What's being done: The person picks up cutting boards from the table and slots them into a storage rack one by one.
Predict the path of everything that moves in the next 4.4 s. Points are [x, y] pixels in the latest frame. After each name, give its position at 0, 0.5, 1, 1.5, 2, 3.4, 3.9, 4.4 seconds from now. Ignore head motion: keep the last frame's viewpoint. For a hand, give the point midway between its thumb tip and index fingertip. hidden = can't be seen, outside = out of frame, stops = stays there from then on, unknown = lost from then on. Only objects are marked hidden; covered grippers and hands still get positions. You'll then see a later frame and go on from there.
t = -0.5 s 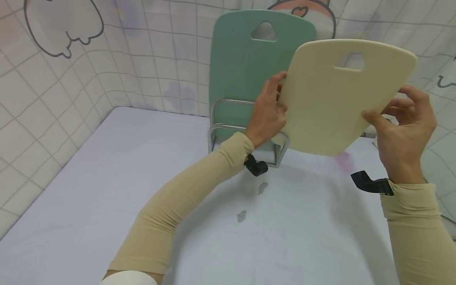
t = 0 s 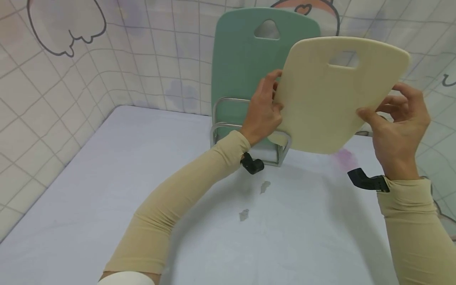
cream cutting board: [333, 94] [324, 92] [317, 90] [309, 89] [298, 90] [274, 89] [270, 90] [264, 90]
left hand: [277, 92] [269, 91] [263, 89] [256, 88] [248, 89] [226, 88] [223, 88] [219, 89]
right hand: [366, 97] [357, 95] [350, 94] [342, 92] [330, 90] [305, 87] [301, 88] [296, 87]

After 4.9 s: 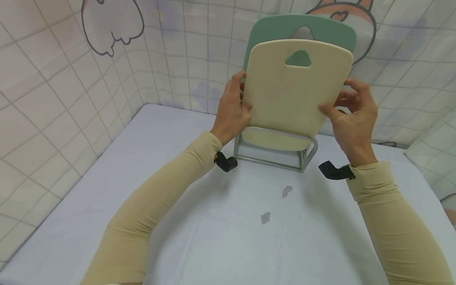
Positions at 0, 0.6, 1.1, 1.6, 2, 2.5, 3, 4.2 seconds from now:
cream cutting board: hidden [289, 97] [286, 99] [286, 101] [285, 105] [285, 110] stops

